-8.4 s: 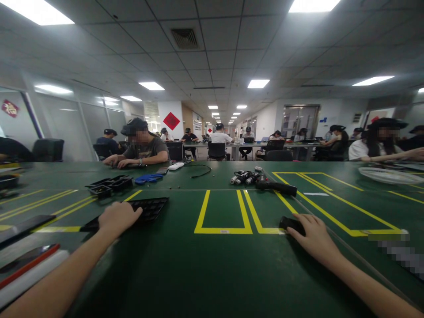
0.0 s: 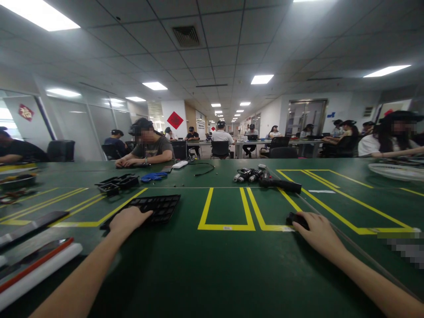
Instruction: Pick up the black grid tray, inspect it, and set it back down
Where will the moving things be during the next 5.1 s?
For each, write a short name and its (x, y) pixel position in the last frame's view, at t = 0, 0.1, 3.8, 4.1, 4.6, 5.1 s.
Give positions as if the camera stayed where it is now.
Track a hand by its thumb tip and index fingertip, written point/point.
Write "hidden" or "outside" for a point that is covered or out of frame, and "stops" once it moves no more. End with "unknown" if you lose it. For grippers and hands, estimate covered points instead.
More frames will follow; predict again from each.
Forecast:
black grid tray: (142, 212) (143, 211) (270, 263) (270, 263) (269, 262) (227, 220)
small black rectangular device: (298, 221) (298, 221) hidden hidden hidden (276, 225)
left hand: (153, 211)/(140, 219) (154, 211)/(142, 218) (237, 257)/(239, 249) (235, 254)/(237, 256) (240, 262)/(236, 243) (211, 219)/(206, 214)

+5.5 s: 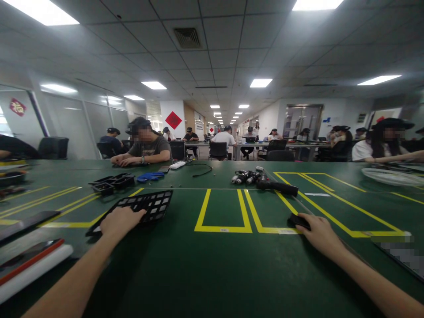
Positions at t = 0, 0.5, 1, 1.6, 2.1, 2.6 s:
black grid tray: (132, 212) (134, 215) (134, 215) (134, 215) (136, 215) (179, 202)
small black rectangular device: (299, 222) (299, 222) (300, 223) (300, 223) (300, 223) (285, 220)
left hand: (146, 209)/(132, 220) (181, 209)/(190, 204) (214, 245)/(216, 224) (184, 202)/(182, 203) (135, 206)/(126, 214) (175, 206)/(169, 210)
right hand: (299, 224)/(298, 215) (298, 225)/(298, 215) (300, 217)/(304, 211) (300, 218)/(302, 212) (298, 222)/(301, 215) (283, 226)/(281, 213)

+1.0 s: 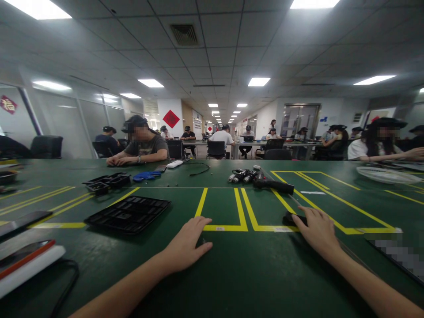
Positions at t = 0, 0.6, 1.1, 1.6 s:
black grid tray: (129, 215) (129, 215) (131, 214) (175, 201)
small black rectangular device: (295, 221) (295, 221) (295, 220) (280, 218)
left hand: (210, 244)/(212, 223) (180, 200)/(178, 202) (130, 206)/(120, 214) (171, 205)/(165, 209)
right hand: (296, 215)/(300, 208) (296, 215)/(298, 209) (294, 219)/(297, 213) (279, 224)/(277, 211)

